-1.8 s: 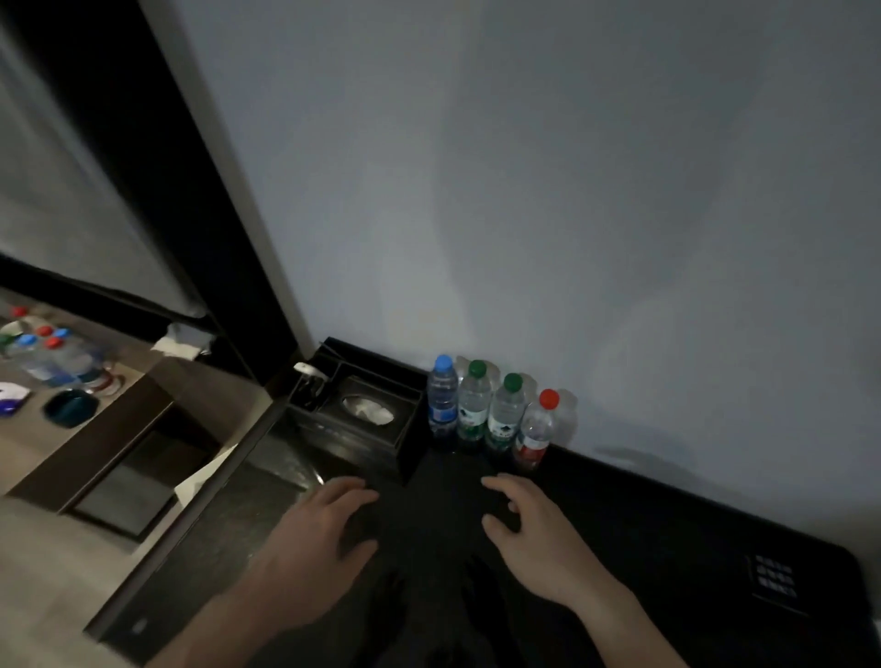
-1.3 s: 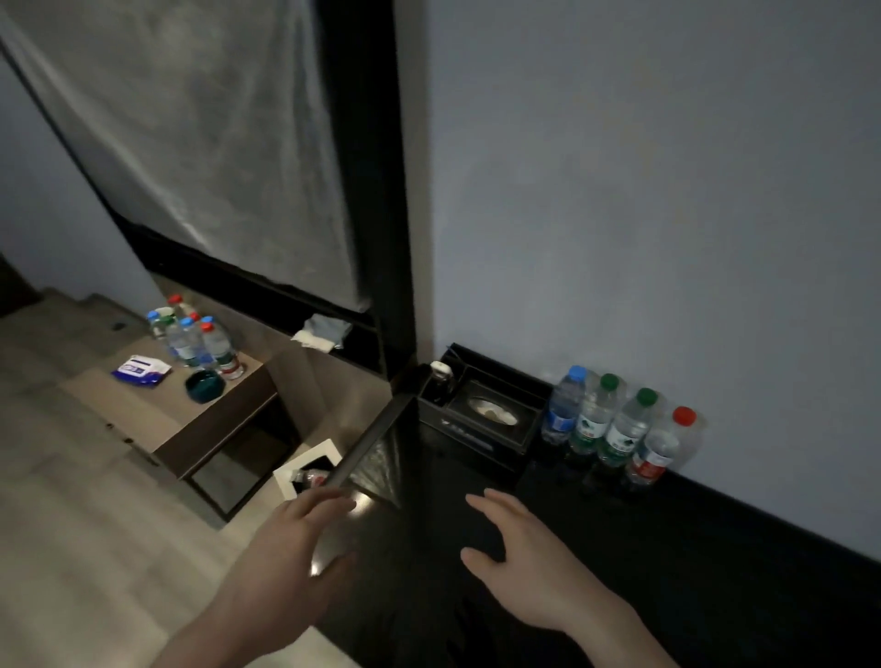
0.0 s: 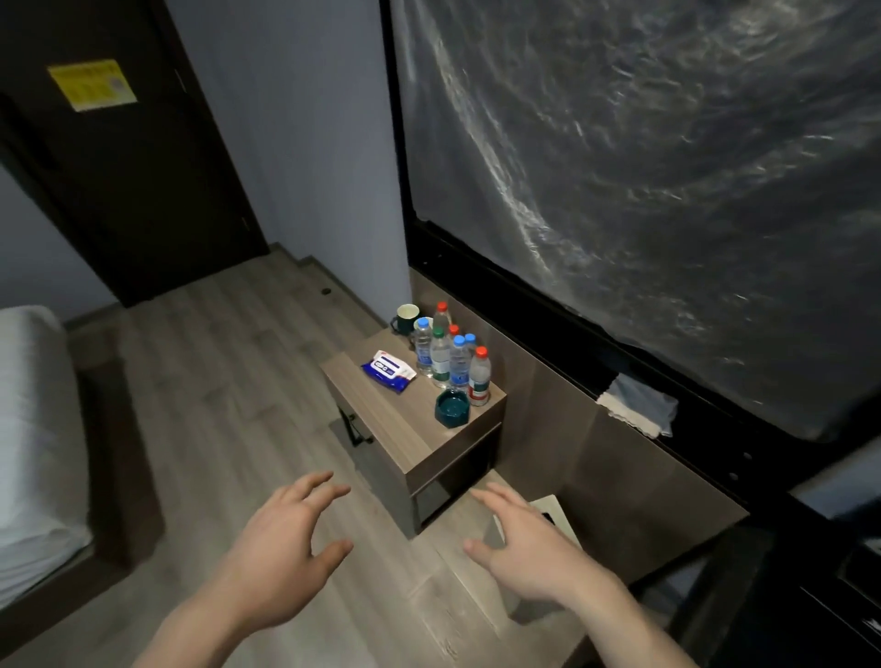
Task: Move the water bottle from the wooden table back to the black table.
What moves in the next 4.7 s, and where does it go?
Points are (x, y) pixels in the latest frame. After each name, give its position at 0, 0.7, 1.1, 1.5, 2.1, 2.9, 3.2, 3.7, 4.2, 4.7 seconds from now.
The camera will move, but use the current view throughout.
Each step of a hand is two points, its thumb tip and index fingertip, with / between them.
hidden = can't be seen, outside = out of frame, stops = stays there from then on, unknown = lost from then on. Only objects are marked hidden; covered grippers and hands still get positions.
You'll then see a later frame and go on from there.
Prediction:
blue-capped water bottle: (424, 343) (424, 343) (424, 343) (424, 343) (425, 338) (387, 298) (357, 283) (340, 348) (354, 455) (582, 659)
green-capped water bottle: (440, 354) (440, 354) (440, 354) (440, 354) (436, 352) (415, 344) (400, 333) (365, 416) (388, 557) outside
left hand: (355, 533)/(349, 475) (298, 382)/(313, 356) (347, 346)/(362, 329) (380, 325)/(392, 314) (407, 333)/(428, 327) (376, 285)/(383, 282) (349, 272)/(351, 264) (327, 331)/(331, 324) (353, 436)/(356, 434) (602, 661)/outside
right hand: (463, 532)/(469, 478) (383, 380)/(410, 362) (408, 352)/(433, 340) (414, 338)/(434, 331) (420, 334)/(441, 319) (405, 319)/(402, 309) (385, 306)/(382, 293) (344, 377)/(342, 363) (363, 513)/(363, 502) outside

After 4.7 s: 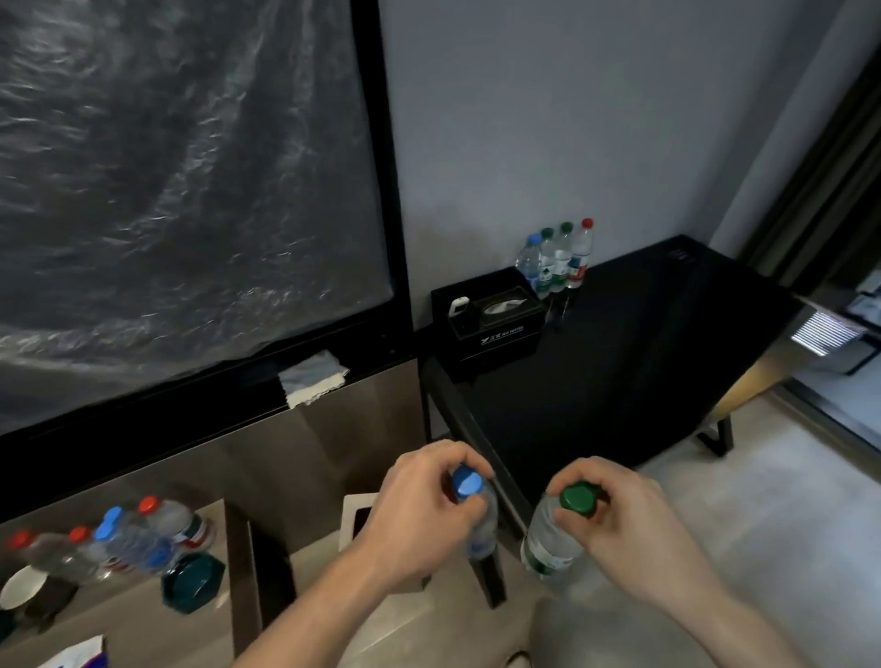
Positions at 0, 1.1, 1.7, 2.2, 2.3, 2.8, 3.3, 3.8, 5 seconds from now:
blue-capped water bottle: (476, 514) (723, 308) (731, 259) (706, 232) (701, 226) (666, 204) (640, 205) (640, 201) (719, 186)
green-capped water bottle: (559, 532) (795, 317) (782, 260) (764, 227) (760, 220) (722, 199) (665, 197) (643, 205) (733, 181)
left hand: (482, 494)/(493, 478) (689, 312)/(697, 294) (701, 272)/(710, 255) (682, 243)/(684, 230) (675, 239)/(678, 227) (638, 219)/(642, 212) (613, 218)/(609, 214) (616, 223)/(604, 210) (707, 344)/(674, 316)
right hand: (553, 516)/(551, 496) (767, 313)/(766, 301) (762, 265)/(763, 255) (745, 239)/(745, 230) (740, 234)/(740, 226) (699, 218)/(699, 210) (644, 213)/(640, 210) (623, 219)/(612, 217) (727, 297)/(680, 283)

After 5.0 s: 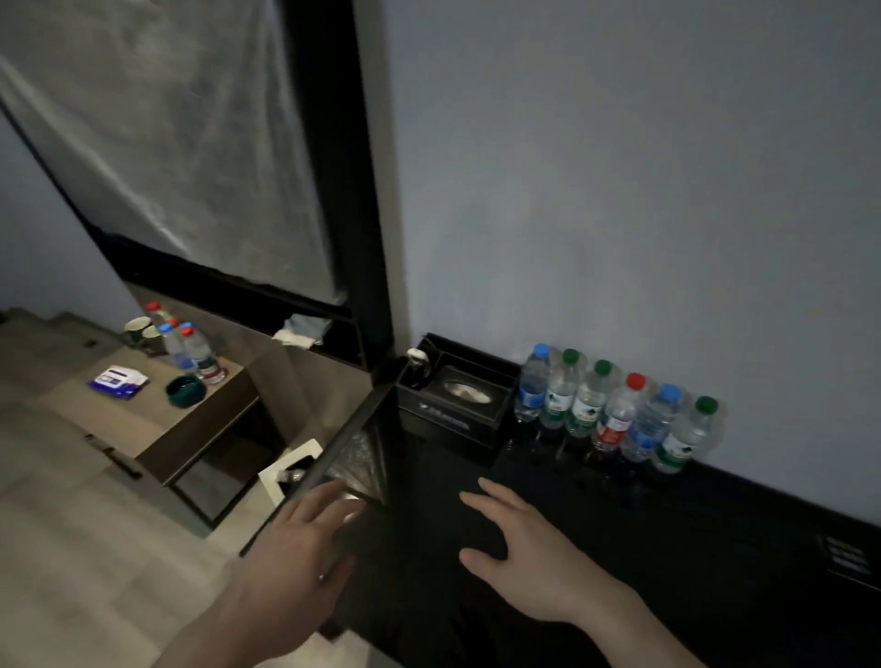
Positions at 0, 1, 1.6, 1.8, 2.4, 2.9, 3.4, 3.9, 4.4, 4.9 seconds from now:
red-capped bottle without label: (160, 317) (160, 317) (160, 317) (160, 317) (160, 317) (160, 317) (160, 317) (159, 319) (133, 321) (39, 305)
blue-capped water bottle: (176, 348) (176, 348) (176, 348) (176, 348) (176, 348) (176, 348) (176, 348) (174, 347) (160, 350) (87, 336)
left hand: (358, 556)/(369, 492) (9, 476)/(18, 434) outside outside outside/(9, 320) (38, 311)/(61, 303) (105, 306)/(129, 297) (139, 317)/(156, 308) (121, 316)/(124, 310) (22, 294)/(30, 292)
right hand: (460, 548)/(457, 483) (119, 454)/(146, 419) (31, 381)/(52, 359) (9, 371)/(40, 353) (44, 330)/(78, 319) (91, 311)/(117, 302) (113, 322)/(143, 316) (139, 332)/(165, 323) (134, 335)/(139, 328) (61, 319)/(55, 306)

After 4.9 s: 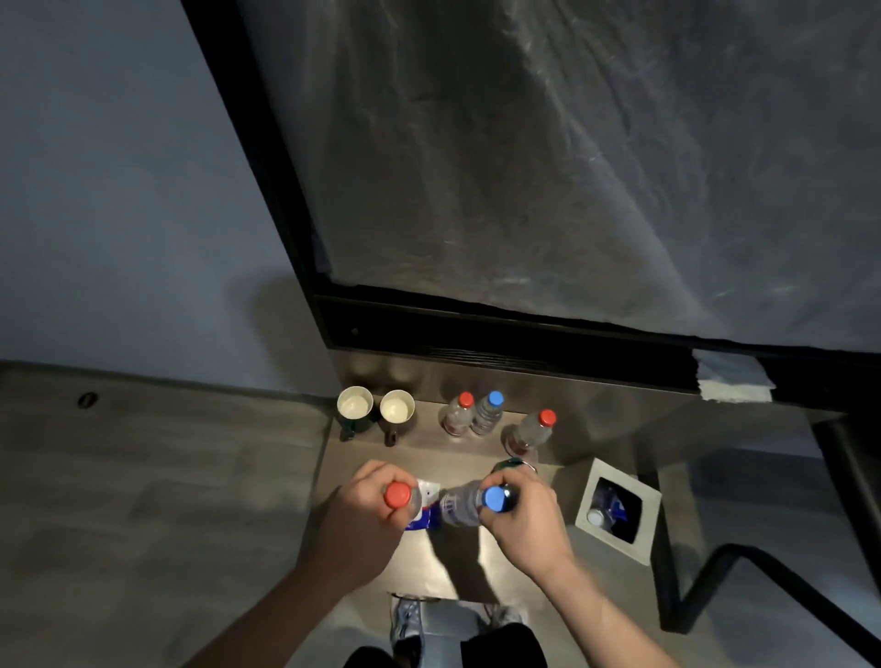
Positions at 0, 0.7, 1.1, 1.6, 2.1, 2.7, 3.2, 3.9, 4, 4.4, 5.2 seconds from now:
red-capped bottle without label: (405, 499) outside outside outside outside outside outside outside outside outside outside
blue-capped water bottle: (471, 503) outside outside outside outside outside outside outside outside outside outside
left hand: (406, 506)/(411, 494) outside outside outside outside outside outside outside outside outside outside
right hand: (490, 516)/(482, 501) outside outside outside outside outside outside outside outside outside outside

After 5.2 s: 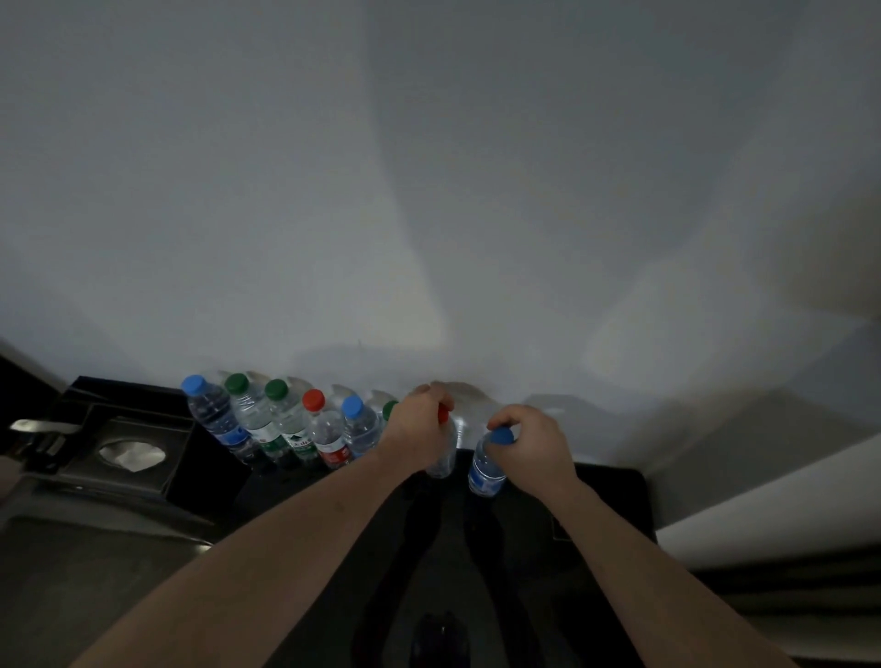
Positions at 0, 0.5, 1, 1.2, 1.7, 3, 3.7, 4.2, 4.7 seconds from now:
blue-capped water bottle: (490, 461) (473, 450) stops
left hand: (439, 419)/(450, 405) (426, 449)/(446, 401) outside/(225, 626) outside outside outside outside outside outside
right hand: (492, 444)/(488, 431) (479, 438)/(470, 408) (325, 634)/(323, 573) outside outside outside outside outside outside

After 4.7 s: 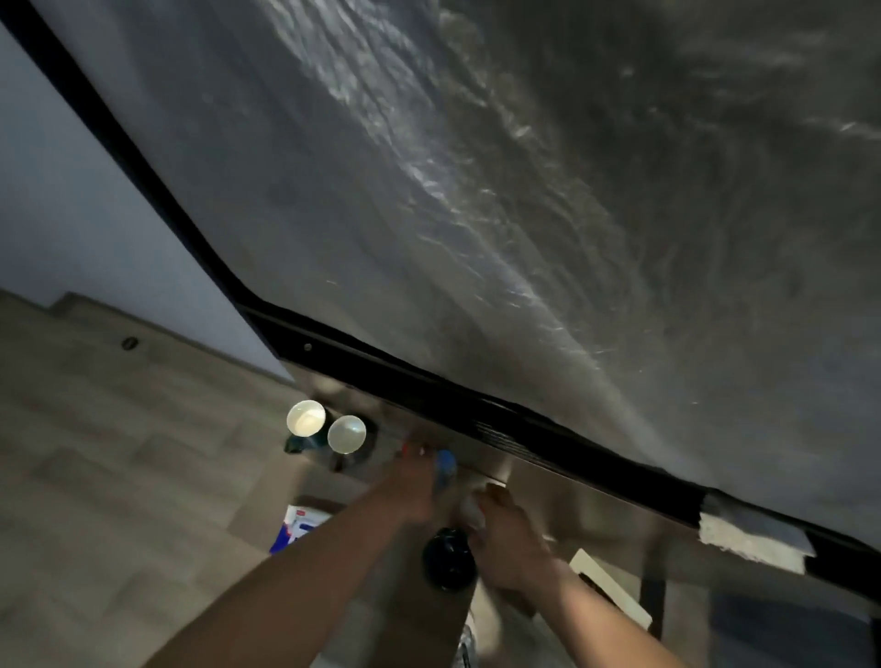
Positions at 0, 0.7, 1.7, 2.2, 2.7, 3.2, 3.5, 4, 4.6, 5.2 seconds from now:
red-capped bottle with red label: (417, 457) (373, 510) outside outside outside outside outside hidden outside outside
red-capped bottle with red label: (480, 504) (478, 518) outside outside hidden hidden hidden hidden outside outside
left hand: (434, 496)/(434, 458) (376, 528)/(382, 515) outside unknown
right hand: (473, 539)/(474, 509) (494, 540)/(470, 536) outside unknown

